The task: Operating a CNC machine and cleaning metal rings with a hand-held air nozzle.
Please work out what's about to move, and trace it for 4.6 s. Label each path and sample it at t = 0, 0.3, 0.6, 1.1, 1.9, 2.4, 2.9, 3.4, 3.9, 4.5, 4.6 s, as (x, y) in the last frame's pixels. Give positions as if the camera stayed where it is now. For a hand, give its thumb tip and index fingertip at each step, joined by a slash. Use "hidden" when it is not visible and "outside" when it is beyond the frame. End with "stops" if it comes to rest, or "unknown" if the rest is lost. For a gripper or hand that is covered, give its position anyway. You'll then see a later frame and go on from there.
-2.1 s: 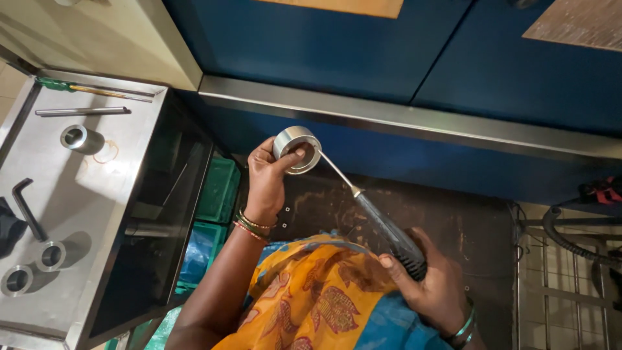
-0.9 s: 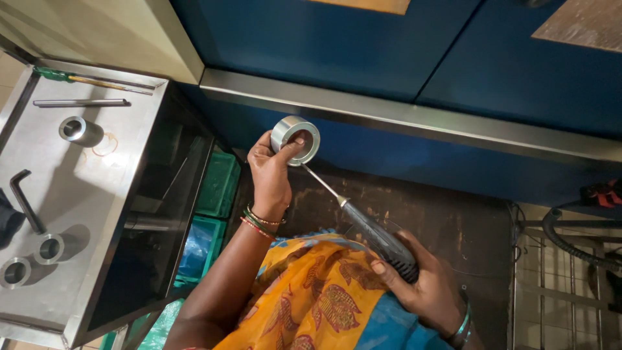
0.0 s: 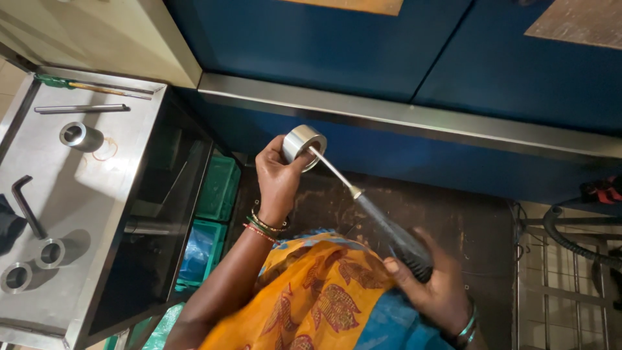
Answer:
air blow gun with long nozzle: (391, 231) (384, 242) (420, 243) (409, 252) (353, 215) (325, 152) (290, 147) (291, 161) (300, 176) (301, 167) (311, 172)
shiny metal ring: (304, 148) (290, 148) (292, 170) (266, 181) (217, 190) (107, 257) (56, 290) (41, 286) stops
shiny metal ring: (75, 135) (75, 135) (75, 135) (75, 135) (75, 135) (75, 135) (75, 135) (75, 135) (82, 146) (223, 118) (240, 119)
left hand: (312, 152)/(306, 142) (297, 150)/(292, 140) (278, 162)/(294, 148) (286, 147)/(303, 143) (238, 159)/(252, 150) (110, 258)/(113, 260) (56, 297)/(55, 305) (90, 138)/(75, 133) (97, 148)/(89, 144) (244, 128)/(243, 120) (259, 127)/(258, 120)
right hand: (390, 264)/(396, 241) (395, 273)/(395, 249) (427, 271)/(422, 268) (418, 281)/(416, 274) (366, 232)/(355, 236) (334, 150)/(323, 172) (299, 150)/(293, 170) (297, 166)/(292, 183) (299, 186)/(300, 195) (299, 186)/(311, 209) (311, 191)/(323, 217)

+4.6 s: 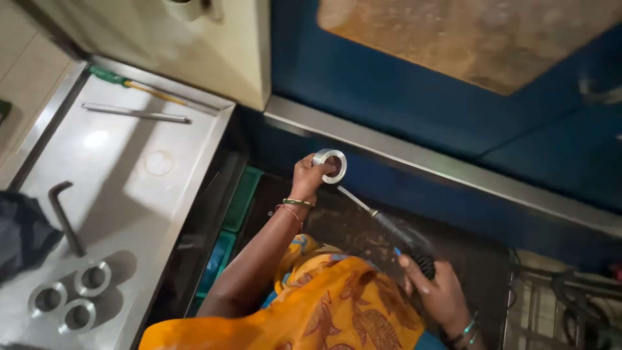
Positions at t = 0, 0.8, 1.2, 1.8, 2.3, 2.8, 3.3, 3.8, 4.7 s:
air blow gun with long nozzle: (400, 236) (428, 252) (424, 255) (438, 252) (427, 250) (435, 248) (427, 258) (424, 266) (421, 263)
shiny metal ring: (329, 166) (375, 174) (380, 171) (383, 171) (380, 172) (387, 177) stops
left hand: (332, 168)/(330, 160) (366, 174)/(364, 167) (368, 171)/(368, 163) (368, 170)/(368, 163) (368, 171)/(365, 167) (377, 179)/(370, 172) (370, 172)/(367, 164) (369, 166)/(369, 156) (370, 167)/(368, 158)
right hand: (402, 259)/(408, 285) (425, 275)/(421, 275) (420, 276)/(424, 274) (433, 273)/(443, 257) (426, 274)/(422, 270) (433, 272)/(440, 261) (426, 286)/(443, 261) (423, 292)/(438, 260) (425, 294)/(433, 265)

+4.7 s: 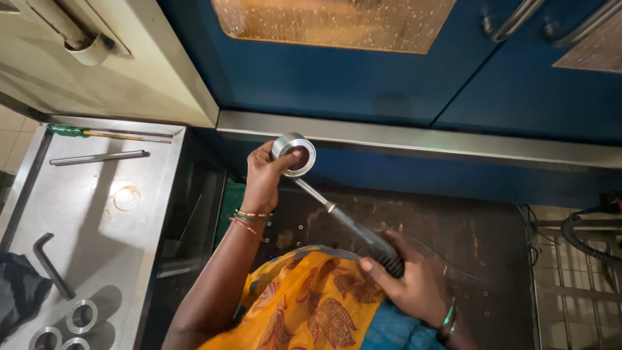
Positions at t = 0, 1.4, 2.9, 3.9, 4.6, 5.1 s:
air blow gun with long nozzle: (363, 236) (368, 232) (378, 232) (380, 232) (368, 239) (367, 237)
left hand: (297, 155)/(295, 147) (286, 154)/(282, 144) (309, 162)/(303, 154) (295, 158)/(292, 148) (288, 151)/(282, 144) (288, 152)/(282, 143)
right hand: (365, 265)/(380, 236) (369, 263)/(376, 244) (378, 263)/(392, 236) (378, 262)/(391, 244) (371, 273)/(383, 240) (369, 270)/(381, 240)

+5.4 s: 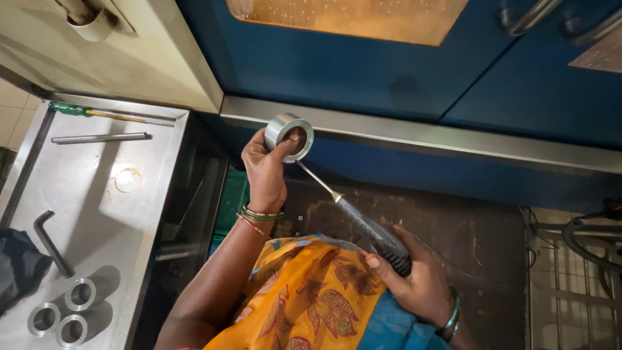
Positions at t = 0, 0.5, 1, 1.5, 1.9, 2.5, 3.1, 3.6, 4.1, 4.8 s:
air blow gun with long nozzle: (369, 229) (378, 232) (380, 230) (389, 231) (389, 233) (378, 247) (377, 250) (387, 246) (381, 248) (425, 250)
shiny metal ring: (289, 138) (285, 137) (298, 144) (291, 143) (292, 152) (283, 151) (293, 147) (306, 150) (297, 144) (276, 173)
left hand: (294, 140)/(288, 129) (289, 137)/(285, 128) (307, 149)/(300, 140) (296, 146)/(291, 133) (297, 154)/(292, 144) (287, 150)/(283, 141) (296, 149)/(293, 139) (314, 158)/(308, 146) (301, 147)/(297, 137) (293, 140)/(298, 133)
right hand: (371, 263)/(382, 235) (378, 267)/(385, 238) (377, 264)/(385, 239) (386, 266)/(397, 234) (387, 266)/(403, 235) (380, 281)/(398, 245) (377, 283)/(390, 251) (385, 281)/(391, 251) (383, 279)/(388, 247) (432, 276)/(423, 265)

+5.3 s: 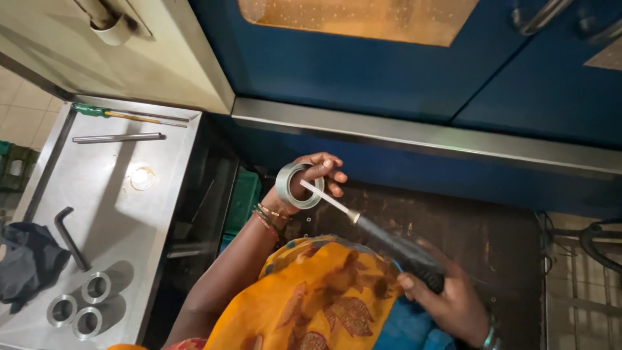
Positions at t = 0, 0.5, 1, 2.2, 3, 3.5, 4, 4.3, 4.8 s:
air blow gun with long nozzle: (397, 248) (411, 242) (409, 251) (427, 238) hidden hidden hidden hidden hidden
shiny metal ring: (87, 323) (87, 323) (87, 323) (87, 323) (87, 323) (87, 323) (87, 323) (105, 303) (108, 323)
shiny metal ring: (300, 185) (298, 179) (293, 187) (308, 184) (261, 250) (188, 278) (129, 325) (140, 306) (141, 314)
shiny metal ring: (96, 288) (96, 288) (96, 288) (96, 288) (96, 288) (96, 288) (96, 288) (87, 286) (89, 277)
left hand: (328, 161)/(339, 164) (320, 151)/(329, 151) (325, 171)/(334, 165) (320, 164)/(317, 156) (267, 223)/(263, 217) (180, 253)/(179, 252) (110, 313)/(98, 320) (124, 309)/(113, 307) (132, 321)/(119, 318)
right hand: (402, 278)/(401, 248) (416, 266)/(418, 281) (422, 278)/(423, 279) (436, 261)/(435, 268) (591, 89)/(592, 86) unknown

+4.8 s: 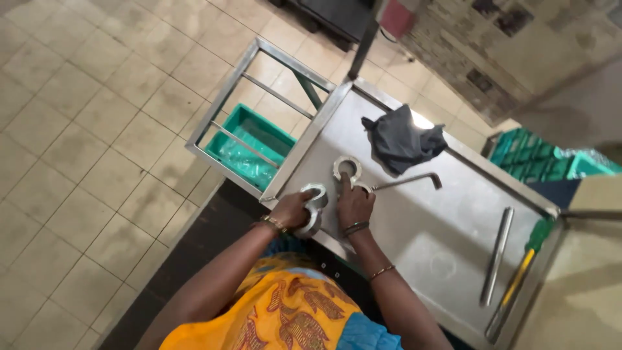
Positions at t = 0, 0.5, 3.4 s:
shiny metal ring: (314, 195) (241, 237) outside
shiny metal ring: (308, 222) (245, 262) outside
left hand: (306, 214)/(313, 199) (255, 246)/(253, 241) outside
right hand: (342, 194)/(344, 175) (341, 186)/(340, 177) (13, 284)/(9, 276)

